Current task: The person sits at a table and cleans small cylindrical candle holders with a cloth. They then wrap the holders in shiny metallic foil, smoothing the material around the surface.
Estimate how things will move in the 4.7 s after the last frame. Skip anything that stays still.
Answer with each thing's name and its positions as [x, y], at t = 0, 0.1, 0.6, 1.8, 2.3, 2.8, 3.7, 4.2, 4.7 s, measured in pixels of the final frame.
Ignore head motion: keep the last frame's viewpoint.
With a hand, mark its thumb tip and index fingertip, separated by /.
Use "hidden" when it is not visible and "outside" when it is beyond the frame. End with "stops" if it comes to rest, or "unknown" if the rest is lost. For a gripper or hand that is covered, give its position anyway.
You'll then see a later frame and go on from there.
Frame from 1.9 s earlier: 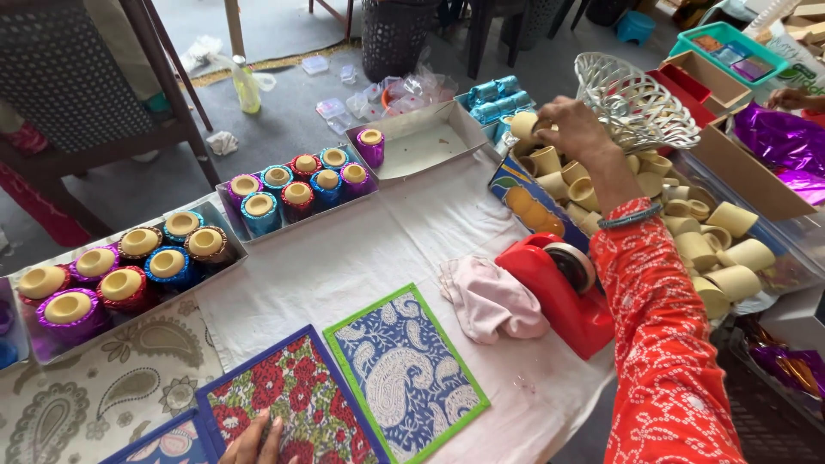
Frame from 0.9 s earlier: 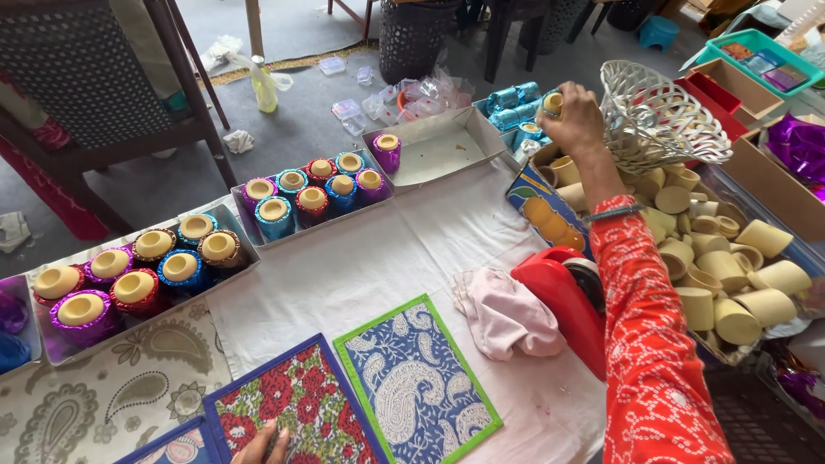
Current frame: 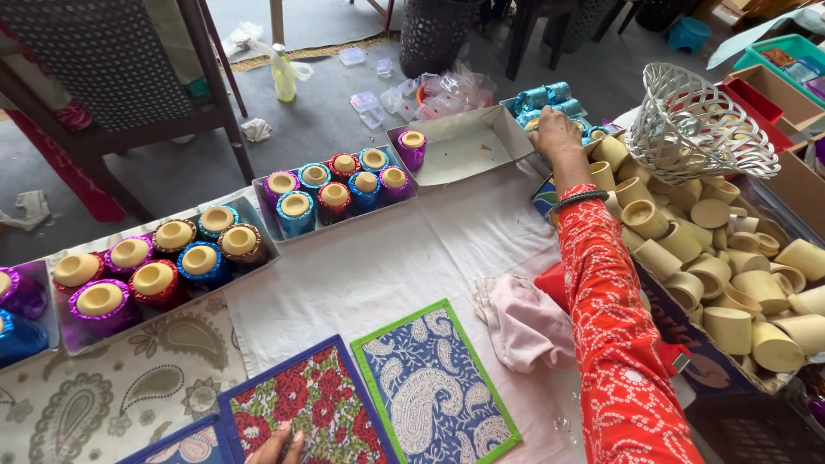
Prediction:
cream cylindrical candle holder: hidden hidden hidden [622, 200] [346, 384] [330, 409] stops
left hand: [299, 446]/[297, 435] [294, 433]/[284, 423] [310, 448]/[296, 419] [309, 454]/[293, 413] [368, 401]/[334, 351] [344, 412]/[324, 373] [344, 419]/[321, 379] stops
right hand: [530, 134]/[546, 114] [532, 126]/[547, 112] [539, 109]/[560, 102] [602, 213]/[626, 185] [374, 367]/[355, 334] [410, 153]/[405, 117] [407, 142]/[405, 116] [410, 138]/[410, 137] [408, 138]/[409, 136]

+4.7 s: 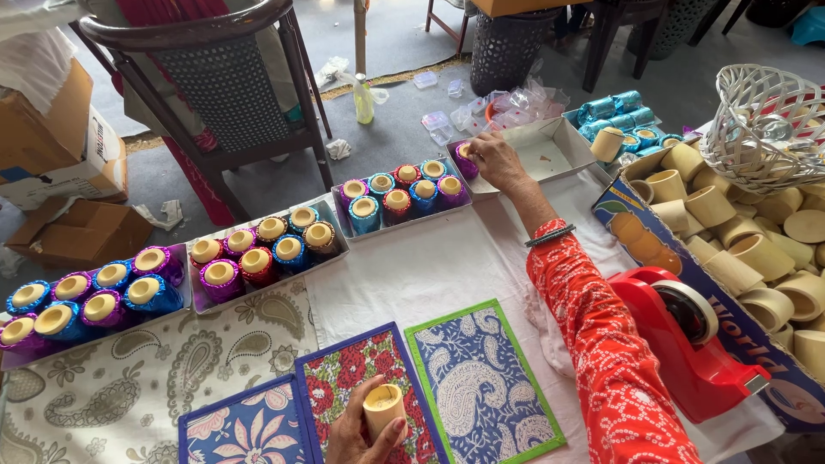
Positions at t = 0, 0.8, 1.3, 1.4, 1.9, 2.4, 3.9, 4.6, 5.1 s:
cream cylindrical candle holder: [384, 409] [384, 407] [394, 414] [386, 409] [338, 390] [338, 390] [328, 398] [328, 379] [327, 384]
pale pink cloth: [548, 329] [548, 329] [548, 329] [548, 329] [482, 322] [371, 410] [372, 424] [354, 428] [351, 437]
left hand: [397, 416]/[380, 376] [398, 415]/[381, 373] [416, 429]/[395, 376] [401, 420]/[380, 373] [308, 393]/[323, 357] [336, 414]/[323, 372] [331, 398]/[333, 370] [310, 384]/[341, 369] [303, 390]/[347, 388]
right hand: [470, 154]/[471, 152] [470, 154]/[467, 146] [527, 290]/[519, 259] [539, 336]/[535, 288] [496, 353]/[491, 319] [354, 409]/[363, 385] [355, 420]/[356, 393] [350, 441]/[356, 406] [343, 459]/[348, 421]

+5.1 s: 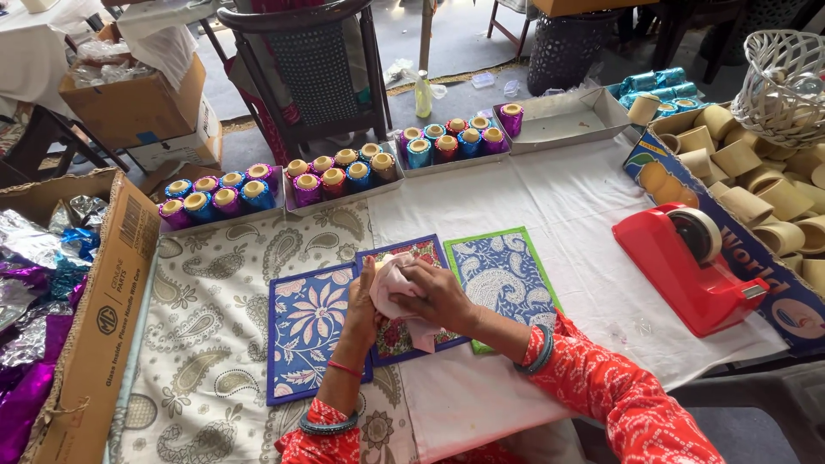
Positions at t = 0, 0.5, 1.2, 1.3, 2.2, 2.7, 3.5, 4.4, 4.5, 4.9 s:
cream cylindrical candle holder: [383, 264] [374, 267] [404, 268] [403, 272] [408, 268] [402, 271] [387, 269] [398, 262] stops
pale pink cloth: [400, 294] [413, 275] [432, 292] [431, 291] [432, 285] [426, 284] [413, 280] [430, 292] stops
left hand: [366, 262]/[397, 274] [347, 257]/[377, 270] [396, 276]/[393, 246] [391, 271]/[389, 246] [393, 268]/[393, 248] [390, 268]/[400, 267] [369, 261]/[385, 267] [399, 270]/[389, 248] [388, 266]/[391, 254] [398, 269]/[389, 247]
right hand: [394, 296]/[399, 270] [412, 278]/[413, 256] [418, 266]/[407, 250] [420, 267]/[409, 251] [424, 265]/[416, 247] [416, 264]/[412, 247] [402, 289]/[401, 267] [413, 263]/[409, 262] [409, 270]/[409, 269] [415, 264]/[413, 265]

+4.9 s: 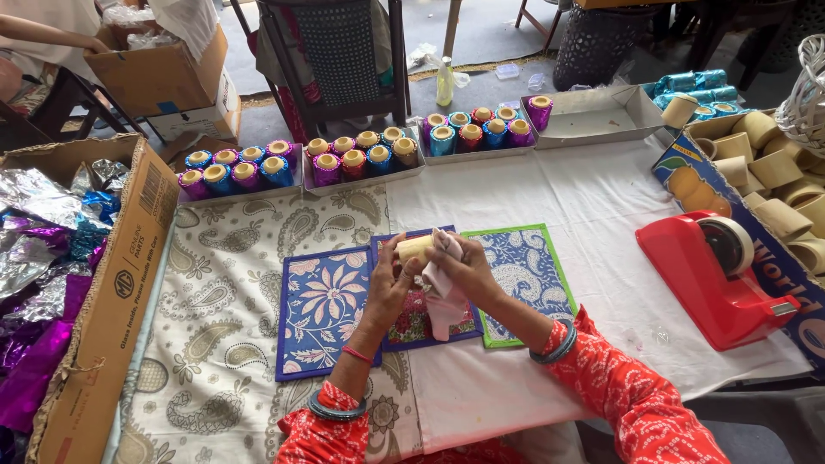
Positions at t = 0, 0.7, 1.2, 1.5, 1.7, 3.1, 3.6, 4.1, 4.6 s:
cream cylindrical candle holder: [414, 250] [409, 261] [409, 260] [410, 254] [410, 259] [400, 258] [400, 255] [395, 251] [405, 249]
pale pink cloth: [443, 284] [433, 285] [434, 286] [436, 286] [435, 287] [427, 267] [429, 268] [428, 277] [442, 286]
left hand: [413, 257]/[405, 234] [392, 260]/[405, 267] [398, 254]/[405, 268] [402, 251]/[409, 254] [397, 248]/[405, 259] [385, 245]/[406, 265] [386, 249]/[399, 260] [383, 247]/[397, 243] [400, 256]/[395, 232]
right hand: [430, 253]/[428, 254] [416, 268]/[422, 263] [417, 269]/[422, 262] [420, 266]/[424, 261] [417, 270]/[422, 262] [425, 276]/[425, 254] [425, 273]/[419, 252] [425, 273]/[414, 249] [432, 257]/[421, 253]

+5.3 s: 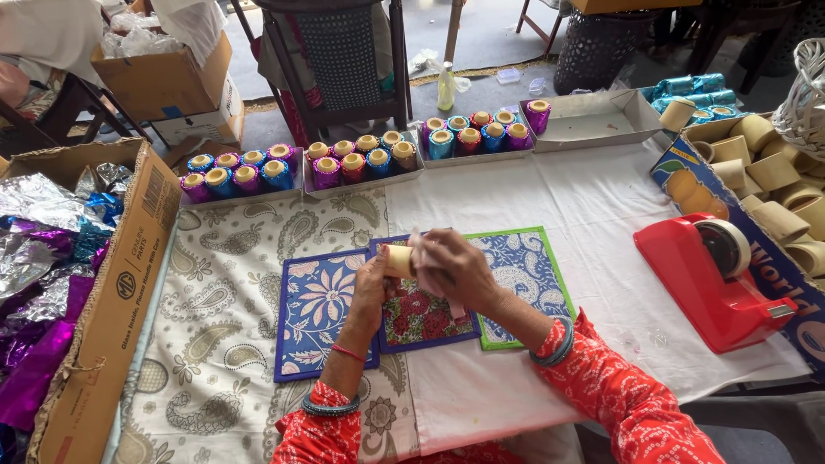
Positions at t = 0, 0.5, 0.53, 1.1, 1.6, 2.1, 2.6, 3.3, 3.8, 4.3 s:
cream cylindrical candle holder: [398, 260] [416, 260] [416, 259] [417, 260] [417, 259] [418, 258] [420, 260] [413, 266] stops
left hand: [381, 248]/[400, 262] [406, 262]/[409, 239] [407, 261]/[408, 238] [414, 267]/[412, 233] [415, 272]/[411, 234] [416, 270]/[410, 234] [416, 271]/[413, 235] [408, 258]/[413, 260] stops
right hand: [425, 265]/[421, 241] [437, 260]/[427, 239] [437, 259]/[427, 239] [438, 260]/[427, 239] [438, 259]/[428, 237] [439, 258]/[431, 235] [441, 259]/[431, 236] [434, 267]/[426, 242] stops

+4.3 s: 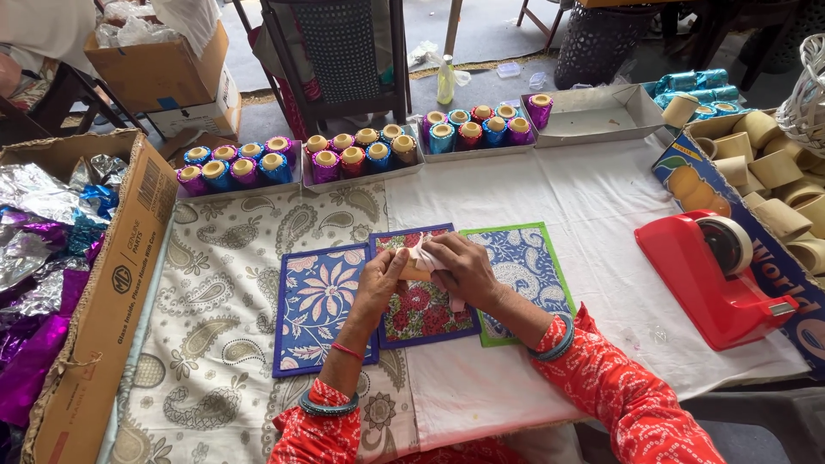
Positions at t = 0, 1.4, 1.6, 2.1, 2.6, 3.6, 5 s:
pale pink cloth: [433, 262] [433, 259] [435, 259] [441, 264] [442, 264] [441, 264] [453, 294]
left hand: [403, 253]/[411, 261] [407, 254]/[412, 257] [411, 258]/[412, 238] [411, 261]/[410, 234] [414, 265]/[411, 235] [411, 262]/[409, 234] [419, 268]/[411, 232]
right hand: [431, 267]/[426, 241] [433, 265]/[426, 239] [435, 263]/[429, 239] [437, 259]/[429, 235] [439, 257]/[430, 235] [437, 259]/[429, 236] [429, 251]/[420, 261]

